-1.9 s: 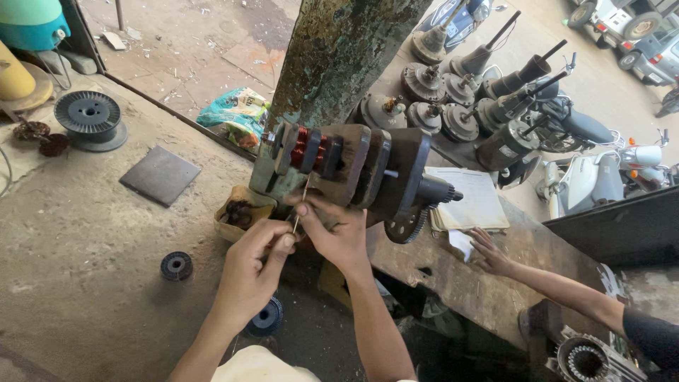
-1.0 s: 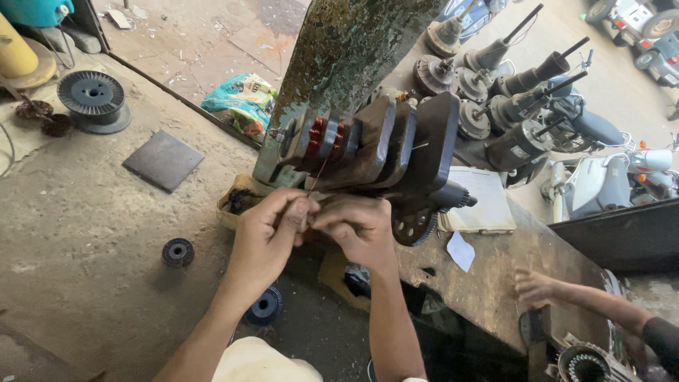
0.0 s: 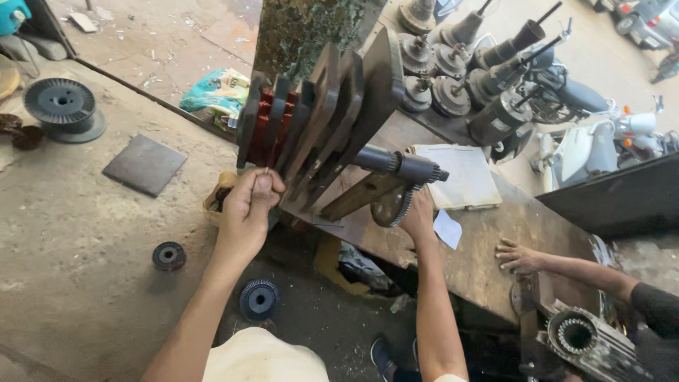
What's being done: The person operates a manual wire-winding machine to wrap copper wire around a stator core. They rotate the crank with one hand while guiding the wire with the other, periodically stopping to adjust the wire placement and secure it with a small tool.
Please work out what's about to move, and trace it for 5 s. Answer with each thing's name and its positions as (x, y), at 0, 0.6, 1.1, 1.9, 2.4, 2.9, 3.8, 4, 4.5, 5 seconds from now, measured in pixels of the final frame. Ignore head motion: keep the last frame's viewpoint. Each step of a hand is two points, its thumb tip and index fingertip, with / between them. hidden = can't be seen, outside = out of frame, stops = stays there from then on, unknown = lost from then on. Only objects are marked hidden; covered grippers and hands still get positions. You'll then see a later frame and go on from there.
stepped coil former with copper windings: (318, 127) (305, 158) (327, 127) (316, 176) (325, 136) (322, 145) (323, 161) (340, 141) (324, 128) (324, 152)
metal crank handle with gear: (401, 204) (399, 202) (395, 206) (437, 197) (410, 198) (437, 212) (424, 230) (442, 182) (404, 198) (439, 175)
copper wire strand: (269, 170) (270, 217) (271, 206) (274, 239) (271, 237) (268, 241) stops
left hand: (268, 177)/(279, 186) (267, 228)/(274, 238) (269, 214)/(273, 224) (272, 249)/(277, 256) (268, 248)/(274, 256) (267, 253)/(271, 259) stops
right hand: (395, 198)/(401, 185) (385, 197)/(392, 193) (385, 213)/(396, 220) (477, 174)/(479, 194) (390, 176)/(399, 182) (476, 196)/(474, 220) (444, 230)/(448, 252) (478, 149)/(477, 170) (389, 209)/(395, 208) (470, 144)/(466, 153)

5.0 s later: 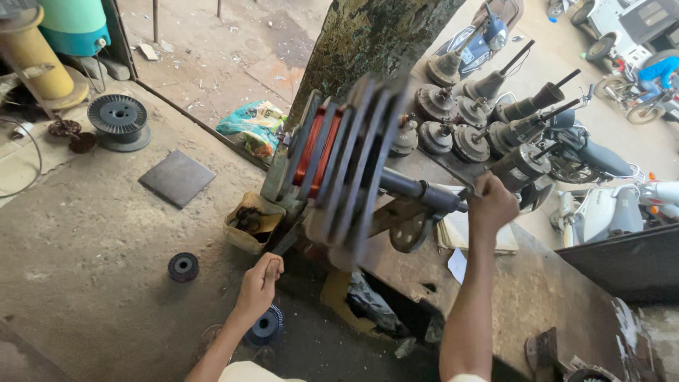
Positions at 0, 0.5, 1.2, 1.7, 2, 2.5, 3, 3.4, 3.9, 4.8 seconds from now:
stepped coil former with copper windings: (345, 164) (345, 166) (361, 162) (351, 159) (361, 139) (348, 150) (357, 173) (343, 165) (359, 154) (354, 155)
metal crank handle with gear: (451, 207) (415, 236) (422, 220) (450, 244) (441, 194) (418, 230) (456, 220) (424, 227) (457, 210) (455, 207)
right hand: (483, 180)/(479, 188) (405, 251)/(413, 257) (413, 190)/(419, 193) (494, 229)/(490, 254) (470, 152)/(469, 161) (398, 239)/(412, 243) (500, 193)/(493, 213) (409, 218)/(417, 223) (499, 177)/(497, 197) (495, 176)/(491, 189)

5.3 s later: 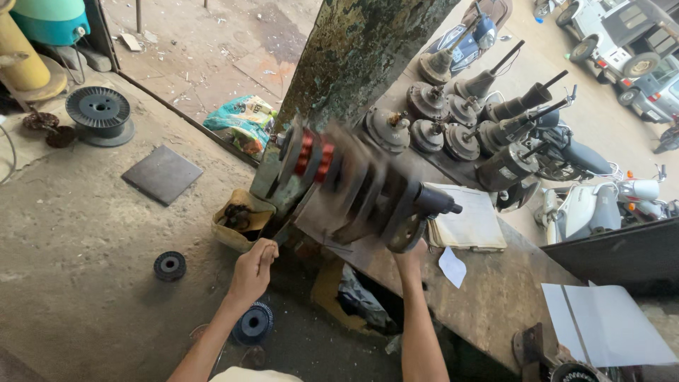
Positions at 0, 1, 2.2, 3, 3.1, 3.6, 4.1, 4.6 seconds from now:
stepped coil former with copper windings: (350, 180) (317, 137) (329, 151) (335, 131) (338, 133) (335, 130) (324, 133) (337, 148)
metal crank handle with gear: (412, 239) (390, 229) hidden (407, 235) stops
copper wire strand: (274, 239) (263, 239) (259, 199) (254, 270) (252, 283) (294, 177) (289, 193) (271, 202)
left hand: (273, 246)/(275, 251) (261, 245)/(264, 253) (274, 197)/(264, 173) (237, 292)/(240, 290) (238, 302)/(241, 301) (281, 187)/(286, 173) (281, 201)/(285, 199) (269, 187)/(277, 183)
right hand: (391, 230)/(400, 233) (378, 240)/(388, 242) (369, 121)/(368, 109) (275, 206)/(287, 192) (274, 204)/(285, 195) (280, 202)/(287, 195) (310, 188)/(367, 143) (354, 151)/(365, 131)

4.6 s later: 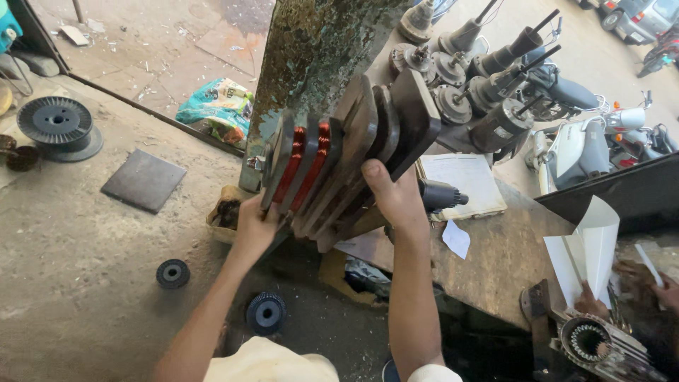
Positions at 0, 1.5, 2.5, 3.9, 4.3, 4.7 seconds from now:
stepped coil former with copper windings: (348, 159) (368, 150) (362, 147) (364, 152) (379, 151) (363, 156)
copper wire strand: (280, 214) (352, 128) (267, 176) (324, 114) (351, 135) (317, 203)
left hand: (276, 199)/(283, 193) (352, 121)/(330, 134) (278, 180)/(277, 170) (312, 92)/(307, 106) (339, 141)/(325, 129) (320, 224)/(311, 198)
right hand: (371, 166)/(374, 133) (373, 177)/(388, 139) (375, 166)/(373, 145) (376, 165)/(378, 146) (377, 174)/(377, 151) (378, 169)/(381, 139)

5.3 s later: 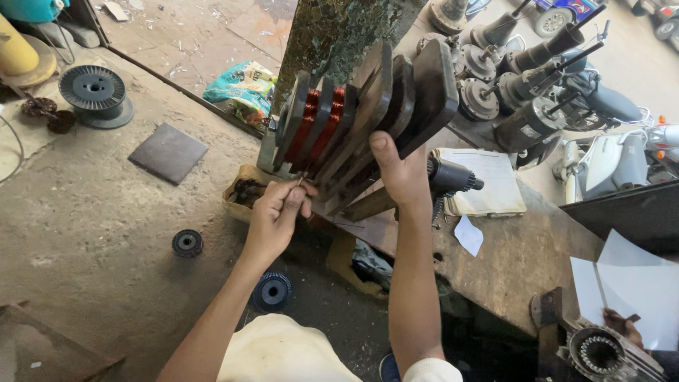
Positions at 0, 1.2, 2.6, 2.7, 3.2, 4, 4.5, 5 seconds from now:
stepped coil former with copper windings: (361, 125) (357, 114) (372, 110) (372, 109) (363, 114) (365, 107) (364, 115) (363, 121)
copper wire strand: (303, 176) (289, 198) (293, 213) (294, 214) (285, 212) (288, 205) (293, 214) (298, 207)
small white wire sleeve: (300, 181) (288, 200) (288, 222) (292, 221) (281, 222) (286, 208) (292, 218) (296, 212)
left hand: (304, 189)/(315, 192) (287, 209)/(299, 205) (287, 280)/(258, 246) (295, 292)/(256, 240) (313, 304)/(269, 258) (291, 224)/(291, 192) (294, 227)/(298, 214) (299, 221)/(302, 224)
right hand: (379, 137)/(383, 115) (295, 198)/(297, 190) (303, 204)/(297, 199) (300, 207)/(296, 200) (286, 221)/(294, 206) (300, 201)/(301, 204) (307, 208)/(293, 195) (318, 202)/(310, 186)

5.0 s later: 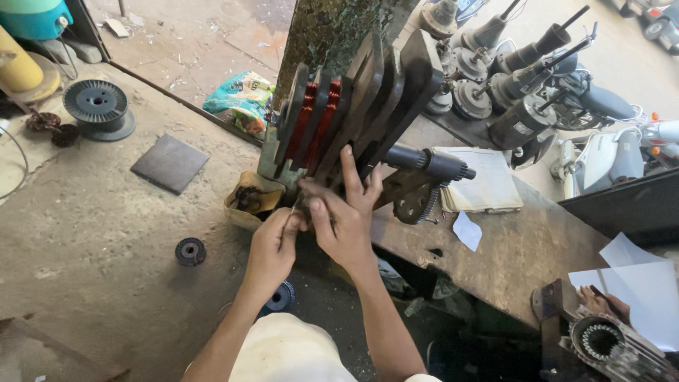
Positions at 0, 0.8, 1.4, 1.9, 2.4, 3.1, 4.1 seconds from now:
stepped coil former with copper windings: (355, 117) (366, 140) (349, 142) (346, 136) (353, 146) (365, 127) (331, 107)
copper wire strand: (296, 204) (299, 249) (322, 271) (338, 262) (342, 265) (316, 214) (304, 219)
left hand: (297, 217)/(300, 221) (292, 283)/(299, 292) (327, 351)/(324, 356) (349, 328)/(344, 334) (351, 343)/(345, 343) (316, 229)/(320, 234) (306, 230)/(309, 238)
right hand: (315, 196)/(307, 182) (347, 185)/(412, 105) (353, 214)/(366, 222) (360, 197)/(376, 206) (368, 193)/(375, 196) (382, 178)/(413, 73) (395, 215)/(403, 212)

